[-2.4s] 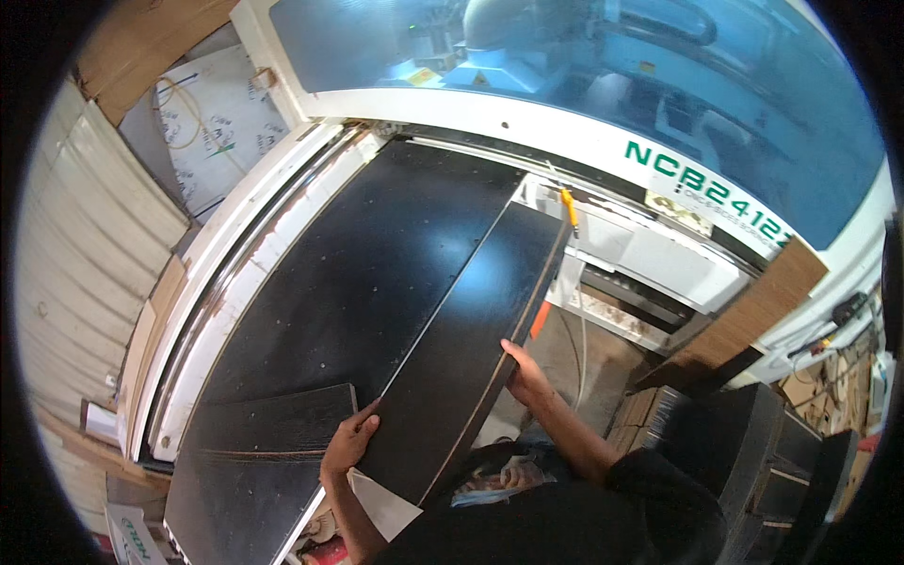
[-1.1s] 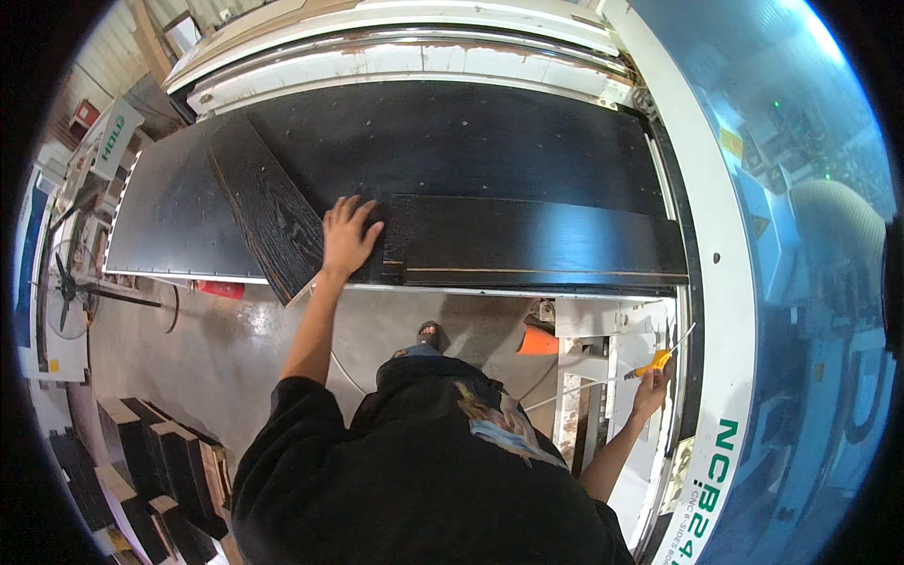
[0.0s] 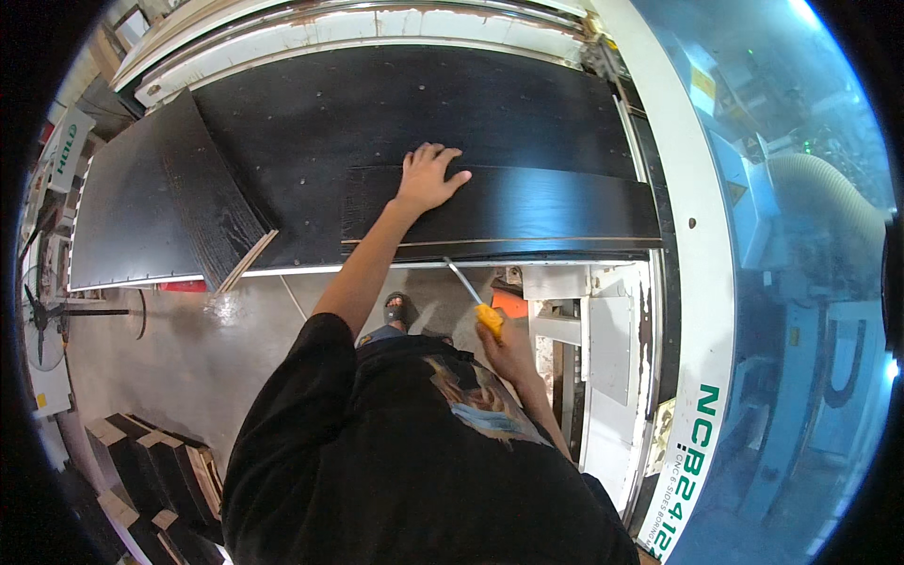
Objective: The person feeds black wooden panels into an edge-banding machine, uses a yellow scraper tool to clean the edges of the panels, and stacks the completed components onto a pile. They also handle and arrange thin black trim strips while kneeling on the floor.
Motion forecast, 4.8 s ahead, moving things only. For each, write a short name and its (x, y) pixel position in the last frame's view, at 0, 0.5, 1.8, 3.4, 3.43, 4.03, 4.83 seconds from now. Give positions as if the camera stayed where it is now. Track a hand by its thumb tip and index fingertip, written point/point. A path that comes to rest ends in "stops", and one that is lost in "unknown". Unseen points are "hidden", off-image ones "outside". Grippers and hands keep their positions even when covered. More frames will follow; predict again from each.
yellow air blow gun: (489, 319) (632, 349) (621, 206) (603, 176) (604, 176) (541, 158) (583, 172)
black wooden panel: (504, 208) (531, 208) stops
black wooden panel: hidden (624, 90) (624, 90) (536, 71) (535, 72) (525, 81) (507, 96)
left hand: (465, 176)/(454, 152) (451, 175)/(445, 163) (442, 175)/(442, 165) (515, 94)/(514, 71) (515, 96)/(514, 72) unknown
right hand: (483, 327)/(487, 319) (620, 354)/(615, 367) (583, 233)/(579, 243) (555, 214)/(551, 229) (558, 214)/(552, 229) (508, 197)/(515, 212) (544, 209)/(545, 225)

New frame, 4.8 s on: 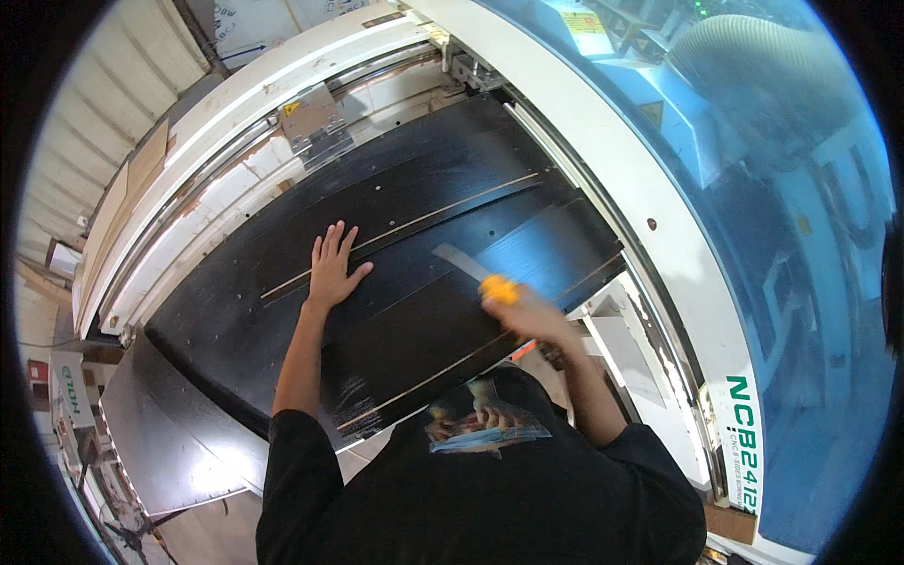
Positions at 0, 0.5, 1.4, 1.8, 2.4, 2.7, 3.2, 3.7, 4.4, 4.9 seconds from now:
yellow air blow gun: (497, 291) (650, 333) hidden hidden hidden hidden hidden hidden (641, 347) (641, 347)
black wooden panel: (477, 311) (477, 311) (477, 311) (477, 311) (477, 311) (477, 311) (477, 311) (477, 311) (451, 326) (467, 296)
black wooden panel: (393, 205) (391, 201) (384, 194) (366, 218) (302, 351) (270, 358) (208, 421) (204, 412) (206, 420) (198, 412)
left hand: (371, 265)/(357, 228) (372, 265)/(357, 228) (296, 292)/(258, 286) (274, 296)/(257, 297) (211, 409)/(210, 417) (214, 405)/(199, 404) (253, 458)/(239, 465) (238, 447)/(230, 458) (230, 453)/(232, 464) (237, 383)/(214, 379)
right hand: (491, 303)/(503, 308) (641, 328)/(651, 329) (516, 167)/(530, 146) (523, 172)/(536, 162) (481, 249)/(489, 253) (416, 291)/(422, 291) (343, 477)/(343, 474) (352, 446)/(350, 443) (437, 374)/(430, 351) (469, 332)/(452, 310)

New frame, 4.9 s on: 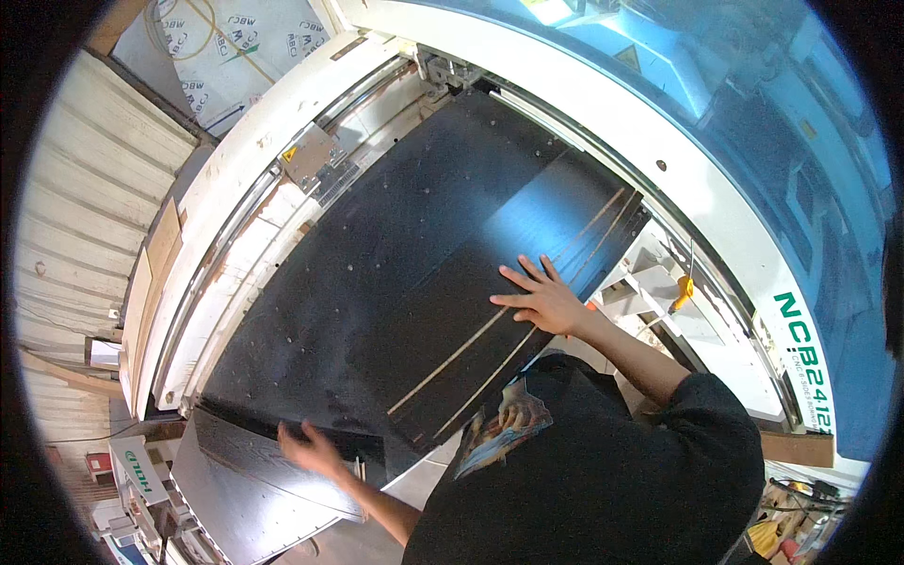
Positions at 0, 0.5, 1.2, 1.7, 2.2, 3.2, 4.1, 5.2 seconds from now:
black wooden panel: (504, 282) (402, 195) (410, 160) (418, 152) (412, 153) (391, 161) (411, 151) (452, 113)
left hand: (305, 423)/(281, 426) (360, 295)/(336, 279) (356, 258)/(337, 243) (369, 235)/(351, 220) (370, 232)/(347, 217) (372, 227)/(331, 224) (375, 229)/(334, 224) (418, 272)/(387, 252)
right hand: (516, 317)/(494, 301) (446, 212)/(432, 189) (439, 173)/(435, 149) (455, 155)/(458, 127) (448, 162)/(474, 120) unknown

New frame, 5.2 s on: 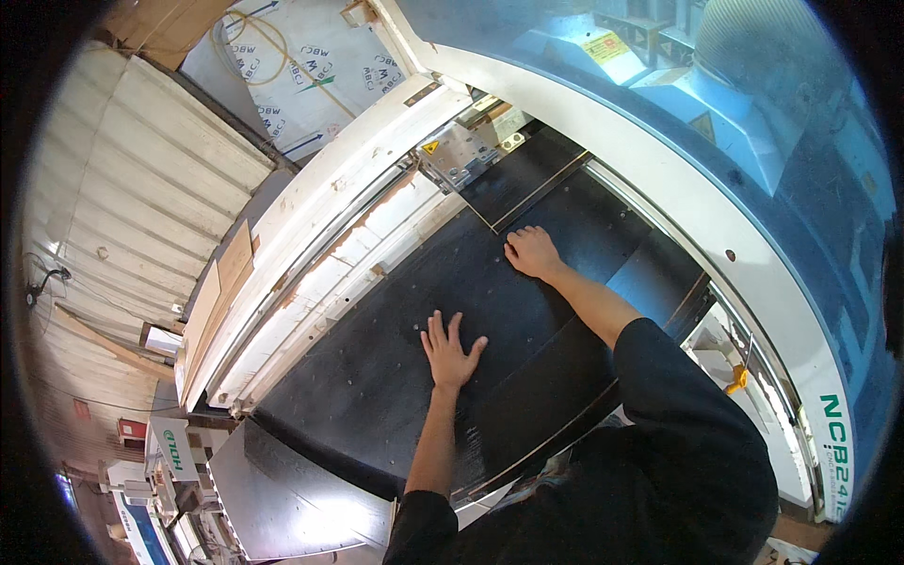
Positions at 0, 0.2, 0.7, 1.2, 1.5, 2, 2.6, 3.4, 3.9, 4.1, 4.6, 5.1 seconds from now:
right hand: (507, 247)/(515, 245) (506, 246)/(515, 245) (501, 351)/(503, 346) (506, 361)/(511, 358) stops

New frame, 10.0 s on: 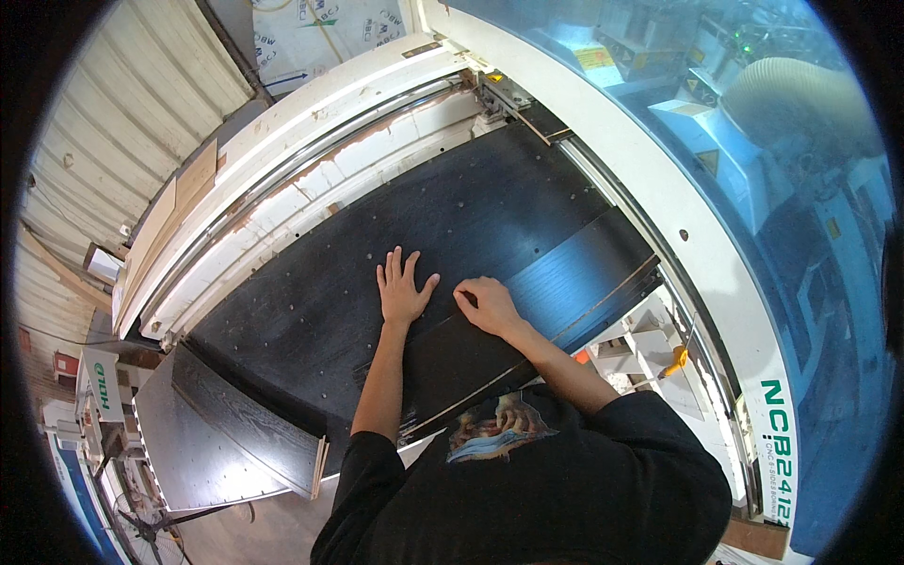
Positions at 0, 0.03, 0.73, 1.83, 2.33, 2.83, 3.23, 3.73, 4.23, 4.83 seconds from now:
yellow air blow gun: (678, 359) (678, 359) (682, 340) (532, 335) (585, 304) (507, 343) (511, 304) (540, 297) (582, 272) (622, 255)
black wooden panel: (541, 121) (541, 121) (541, 121) (541, 121) (541, 121) (541, 121) (541, 121) (451, 156) (458, 173) (445, 232)
right hand: (458, 295)/(461, 294) (461, 293)/(463, 292) (680, 328)/(705, 329) (521, 342)/(527, 339) (569, 306)/(574, 305) (496, 350)/(502, 343) (502, 311)/(515, 303) (526, 305)/(536, 312) (564, 276)/(576, 280) (608, 261)/(624, 264)

